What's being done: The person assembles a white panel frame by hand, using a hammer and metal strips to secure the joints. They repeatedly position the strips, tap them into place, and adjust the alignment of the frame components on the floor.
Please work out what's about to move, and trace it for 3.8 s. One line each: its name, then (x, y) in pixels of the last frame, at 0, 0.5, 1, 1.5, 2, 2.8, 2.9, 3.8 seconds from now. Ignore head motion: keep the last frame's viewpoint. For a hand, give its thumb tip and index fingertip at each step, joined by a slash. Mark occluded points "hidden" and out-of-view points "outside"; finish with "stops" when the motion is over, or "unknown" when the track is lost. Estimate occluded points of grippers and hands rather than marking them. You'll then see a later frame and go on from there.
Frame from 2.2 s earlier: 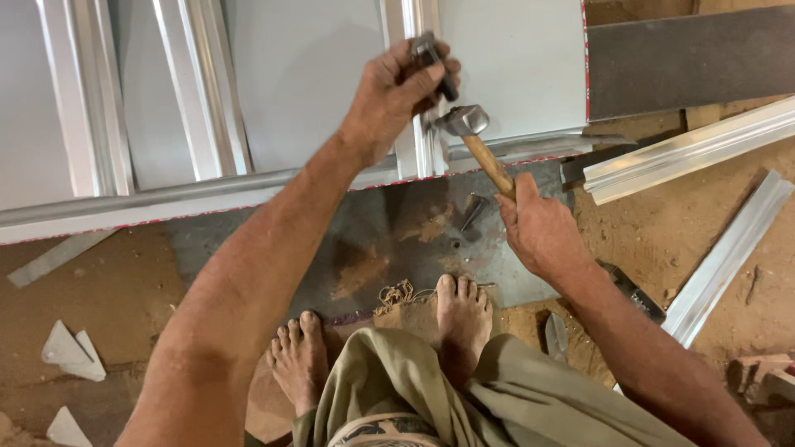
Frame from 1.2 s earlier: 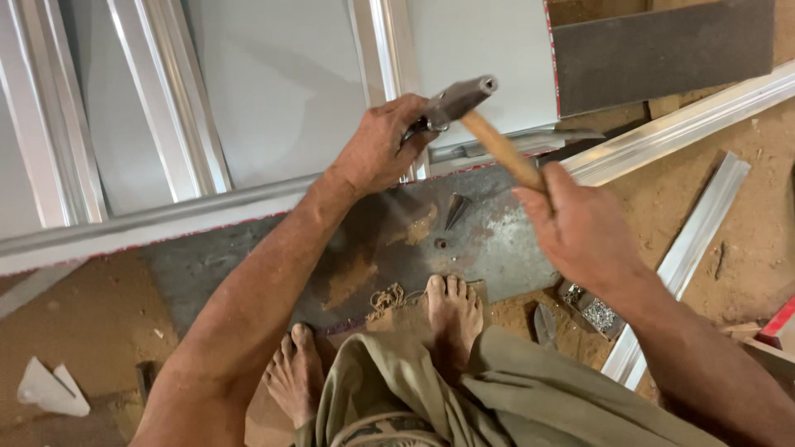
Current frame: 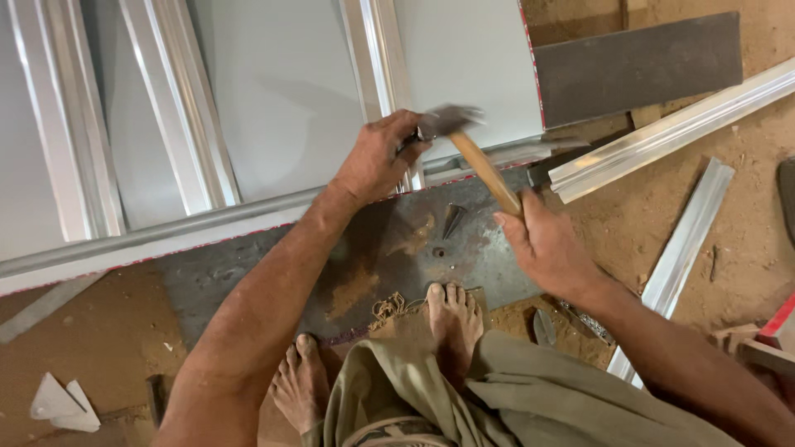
wooden-handled hammer: (478, 161) (475, 198) (472, 270) stops
steel rivet punch: (412, 138) (411, 127) (355, 183) (346, 111) (367, 34) (357, 113) (353, 167) (333, 180)
white sheet metal panel: (280, 106) (280, 106) (297, 88) (264, 81) (264, 81) (264, 81) (270, 96) (278, 106)
ribbed metal channel: (375, 56) (375, 56) (375, 56) (375, 56) outside (405, 55) (400, 90) (400, 90)
left hand: (425, 143)/(427, 122) (420, 135)/(422, 122) (344, 192)/(359, 167) (387, 134)/(350, 95) (383, 47)/(347, 5) (381, 127)/(363, 89) (377, 190)/(370, 133) (327, 177)/(330, 163)
right hand: (530, 217)/(533, 215) (488, 243)/(498, 240) (566, 284)/(573, 270) (574, 297)/(582, 295) (583, 288)/(589, 287) (594, 317)/(607, 326) (597, 315)/(609, 324) (389, 161)/(395, 158)

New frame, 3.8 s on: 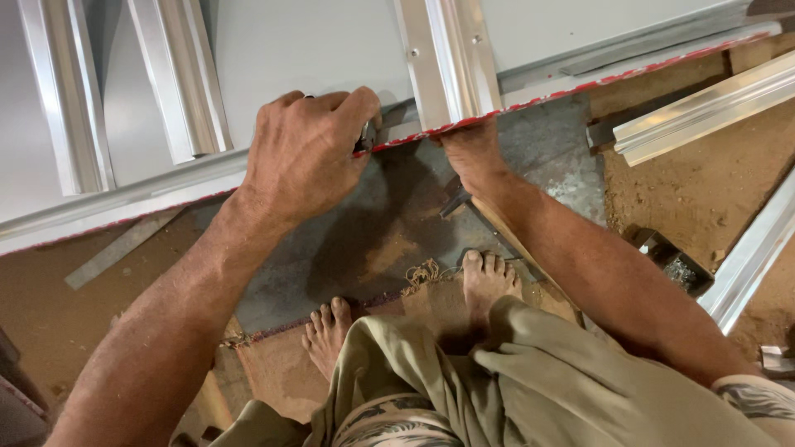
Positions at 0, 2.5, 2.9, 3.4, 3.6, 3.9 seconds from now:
steel rivet punch: (366, 137) (408, 10) (404, 18) (403, 19) (404, 10) outside
flat metal spacer strip: (646, 47) outside outside outside outside hidden
white sheet metal panel: (311, 56) outside stops
ribbed metal channel: (445, 43) outside outside outside outside outside
left hand: (360, 134)/(362, 117) (433, 20)/outside (426, 28)/outside (428, 31)/outside (427, 18)/outside (428, 4)/outside
right hand: (429, 117)/(435, 113) outside outside outside outside outside

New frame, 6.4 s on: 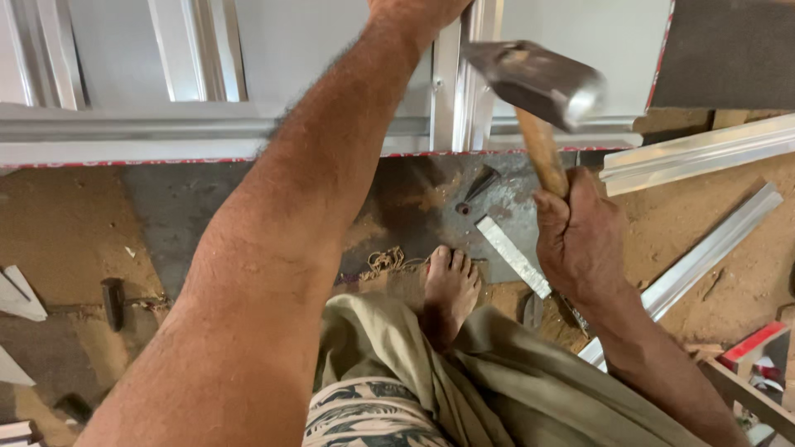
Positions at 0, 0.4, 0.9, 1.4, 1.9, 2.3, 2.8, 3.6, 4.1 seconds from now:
wooden-handled hammer: (539, 139) (515, 139) (492, 131) (671, 244) (629, 219) (395, 281) (448, 283) stops
steel rivet punch: hidden hidden (400, 66) (401, 46) (399, 44) (234, 252) (215, 271) (191, 295) outside
flat metal spacer strip: (513, 257) (513, 257) (513, 257) (513, 257) (513, 257) (513, 257) (513, 259) (510, 240) (555, 201)
ribbed metal channel: (43, 50) (43, 50) (43, 50) (43, 50) (43, 50) (43, 50) (43, 50) (43, 50) outside
right hand: (532, 183)/(541, 185) (527, 179)/(538, 180) (511, 190)/(519, 201) (539, 235)/(540, 226) (532, 198)/(535, 183) (444, 307)/(442, 295) (529, 286)/(538, 271) (526, 277)/(540, 247) (588, 219)/(579, 205)

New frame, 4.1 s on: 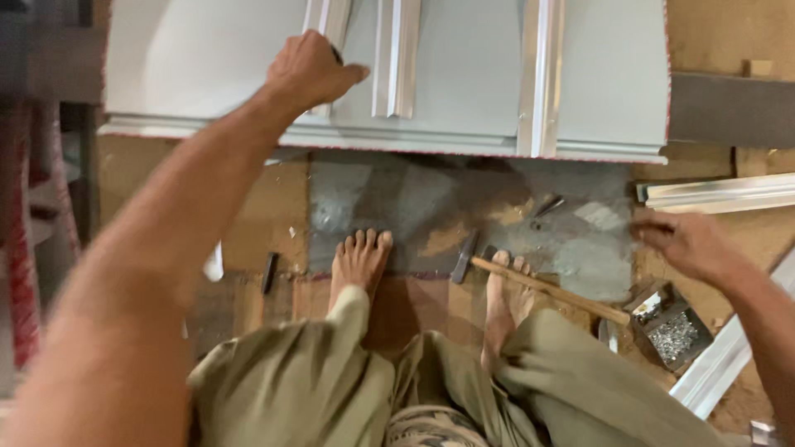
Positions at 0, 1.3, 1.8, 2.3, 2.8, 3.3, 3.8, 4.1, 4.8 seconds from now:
steel rivet punch: (335, 56) hidden hidden hidden hidden (414, 148) (413, 148) (423, 148) (436, 148)
flat metal spacer strip: (609, 219) (477, 114) (474, 115) (474, 117) (465, 180) (489, 218) stops
small tray of rivets: (668, 327) (668, 327) (668, 327) (668, 327) (668, 327) (668, 332) (658, 284) (661, 268) (641, 207)
white sheet metal panel: (429, 56) (429, 56) (429, 56) (429, 56) (429, 56) (429, 56) (429, 56) (429, 56) (405, 84)
ribbed metal channel: (397, 52) (399, 70) (398, 65) (396, 63) (402, 48) (457, 68) (451, 73) (453, 71) (444, 72)
ribbed metal channel: (325, 25) (368, 68) stops
left hand: (364, 74)/(330, 84) (399, 167)/(412, 99) (395, 165)/(407, 100) (394, 165)/(407, 99) (362, 160)/(399, 119) (410, 149)/(438, 111) (411, 150)/(436, 112) (418, 157)/(443, 113) (420, 136)/(446, 107)
right hand: (640, 237)/(631, 231) (522, 111)/(513, 107) (522, 114)/(511, 108) (520, 113)/(511, 110) (534, 173)/(527, 158) (646, 344)/(648, 350) (641, 287)/(632, 293) (637, 305)/(637, 295) (522, 209)/(519, 202)

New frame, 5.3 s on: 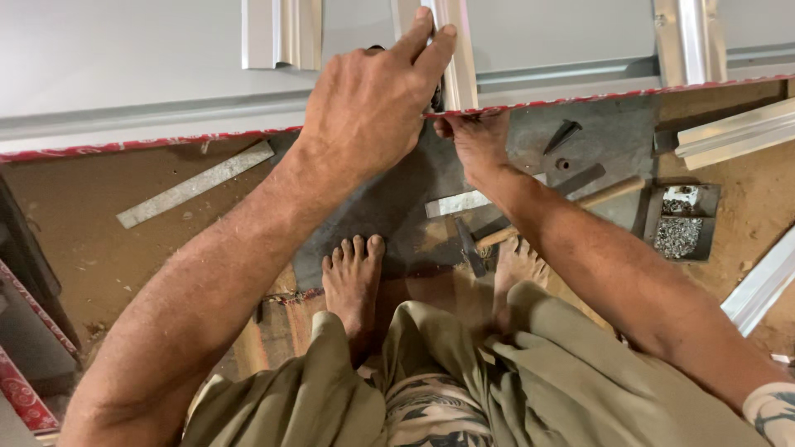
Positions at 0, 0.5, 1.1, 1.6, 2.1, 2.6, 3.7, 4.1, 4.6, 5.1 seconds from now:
wooden-handled hammer: (512, 231) (512, 231) (526, 126) (525, 105) (485, 105) (625, 73) (516, 251) stops
steel rivet punch: (437, 97) (413, 138) (418, 132) (420, 133) (417, 134) (417, 132) (395, 132) (388, 130) (381, 133) (267, 38)
ribbed metal channel: (441, 37) (405, 38) (407, 33) (404, 45) (406, 32) (405, 36) outside (562, 9) (549, 3) (442, 21)
ribbed metal channel: (281, 31) (281, 31) (281, 31) (281, 31) (281, 31) (281, 31) (281, 31) (281, 31) (281, 31) outside
dark tapered metal punch: (562, 135) (562, 135) (562, 135) (562, 135) (562, 135) (562, 135) (562, 135) (595, 137) hidden hidden
left hand: (404, 85)/(437, 26) (393, 118)/(417, 86) (401, 114)/(418, 84) (399, 115)/(420, 88) (399, 119)/(418, 90) (396, 116)/(413, 89) (387, 136)/(404, 95) (393, 137)/(395, 100) (402, 151)/(387, 92) (301, 47)/outside
right hand: (443, 102)/(451, 98) (545, 231)/(531, 200) (548, 171)/(563, 166) (532, 146)/(544, 151) (513, 153)/(541, 160) (598, 147)/(577, 171) (573, 154)/(577, 146) (581, 130)/(573, 144) (716, 213)/(713, 204) (530, 200)/(531, 176)

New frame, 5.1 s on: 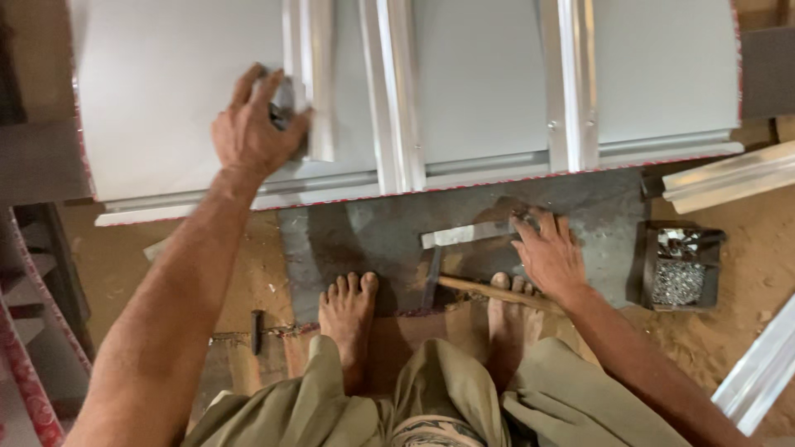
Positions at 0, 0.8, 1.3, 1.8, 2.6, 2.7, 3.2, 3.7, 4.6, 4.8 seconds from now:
steel rivet punch: (280, 109) hidden hidden (359, 176) (365, 206) (368, 208) (389, 103) (411, 69) stops
flat metal spacer strip: (475, 232) (475, 232) (475, 232) (475, 232) (475, 232) (484, 238) (481, 223) outside outside hidden
white sheet metal panel: (435, 75) (435, 75) (376, 97) (377, 103) (378, 112) (378, 118) (364, 51) stops
ribbed metal channel: (391, 87) (391, 87) (391, 87) (391, 87) (391, 87) (391, 87) (391, 87) outside outside outside
ribbed metal channel: (307, 68) (265, 94) (271, 124) stops
left hand: (307, 116)/(279, 80) (363, 204)/(350, 165) (360, 172)/(359, 170) (334, 160)/(346, 159) (356, 189)/(361, 185) (357, 195)/(360, 190) (426, 119)/(388, 70) (430, 83)/(397, 43) (429, 78)/(402, 39) (436, 76)/(403, 37)
right hand: (518, 247)/(518, 224) (671, 274)/(696, 275) (701, 288)/(710, 296) (473, 207)/(472, 207) (479, 238)/(485, 224) (510, 253)/(510, 231) (522, 237)/(516, 235) outside outside (524, 116)/(507, 115)

